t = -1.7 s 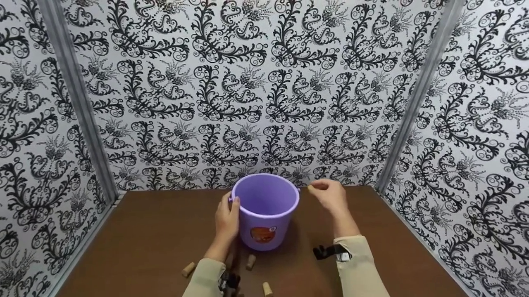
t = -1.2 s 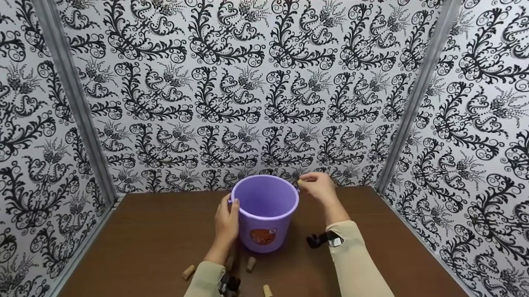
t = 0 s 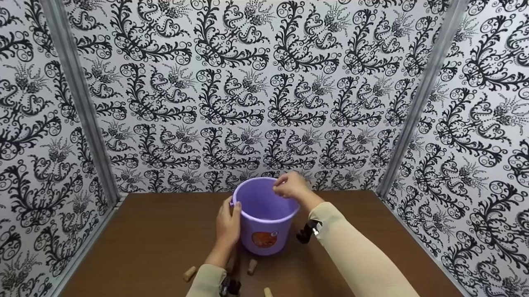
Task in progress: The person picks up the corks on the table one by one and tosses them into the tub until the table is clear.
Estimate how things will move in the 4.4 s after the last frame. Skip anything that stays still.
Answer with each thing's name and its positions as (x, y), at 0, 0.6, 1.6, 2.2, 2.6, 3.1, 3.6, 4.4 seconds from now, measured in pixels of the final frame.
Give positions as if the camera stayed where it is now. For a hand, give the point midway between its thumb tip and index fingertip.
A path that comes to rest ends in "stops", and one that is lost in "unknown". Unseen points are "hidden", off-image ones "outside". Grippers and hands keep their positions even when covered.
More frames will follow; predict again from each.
right hand: (276, 191) (272, 192) (295, 184) (296, 201) (290, 218) (275, 241) (264, 259) (261, 278)

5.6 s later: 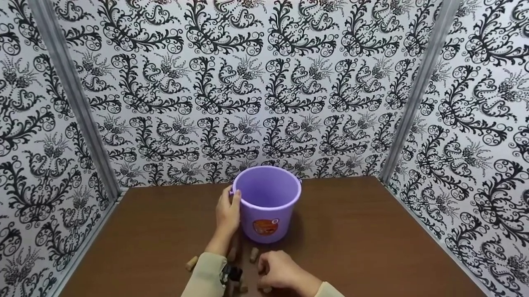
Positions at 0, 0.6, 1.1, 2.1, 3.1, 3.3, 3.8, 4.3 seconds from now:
pale tan cork: (268, 289) (267, 290) (267, 291) hidden hidden hidden (276, 252) (278, 241)
right hand: (262, 282) (264, 285) (264, 286) (267, 274) (274, 254) (274, 252) (275, 247) (276, 236)

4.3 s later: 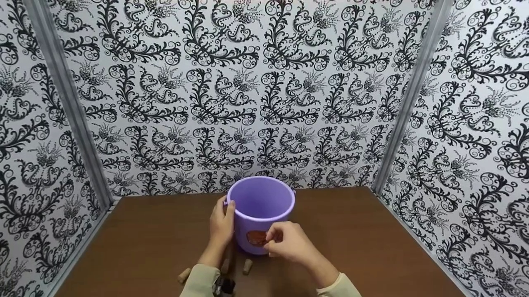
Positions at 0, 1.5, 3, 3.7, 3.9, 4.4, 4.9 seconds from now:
pale tan cork: (271, 253) (281, 200) hidden hidden hidden hidden hidden
right hand: (270, 247) (280, 195) (268, 184) (273, 184) (276, 185) (288, 197) (288, 207)

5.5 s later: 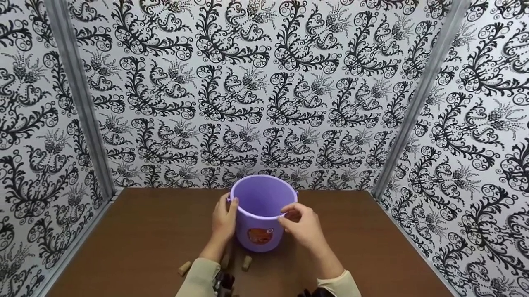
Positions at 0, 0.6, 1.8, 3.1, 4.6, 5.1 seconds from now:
right hand: (280, 218) (264, 234) (251, 256) (247, 266) (249, 275) (250, 274)

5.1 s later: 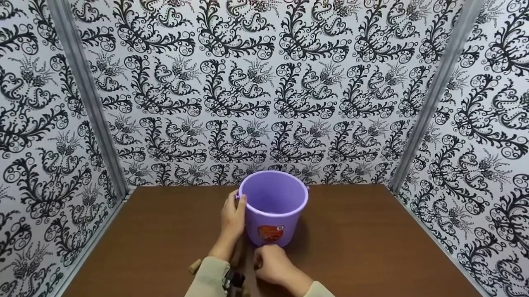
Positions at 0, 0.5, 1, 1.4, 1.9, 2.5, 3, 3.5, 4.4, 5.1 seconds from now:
tan cork: (258, 262) (259, 264) (262, 260) (266, 253) (270, 246) (276, 237) (285, 226) (296, 207) (296, 183) (290, 177)
right hand: (261, 273) (261, 272) (262, 267) (265, 260) (268, 252) (273, 242) (282, 230) (293, 209) (294, 185) (289, 180)

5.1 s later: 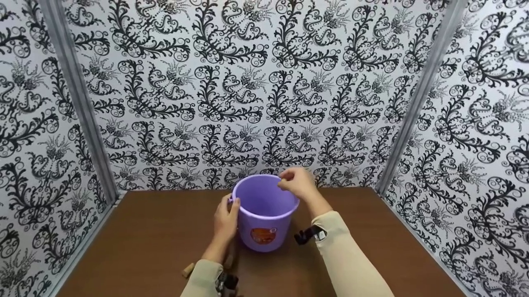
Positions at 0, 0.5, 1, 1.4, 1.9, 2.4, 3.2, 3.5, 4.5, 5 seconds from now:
right hand: (281, 183) (278, 188) (273, 187) (282, 183) (312, 185) (311, 192) (304, 192) (304, 192) (301, 195) (299, 196)

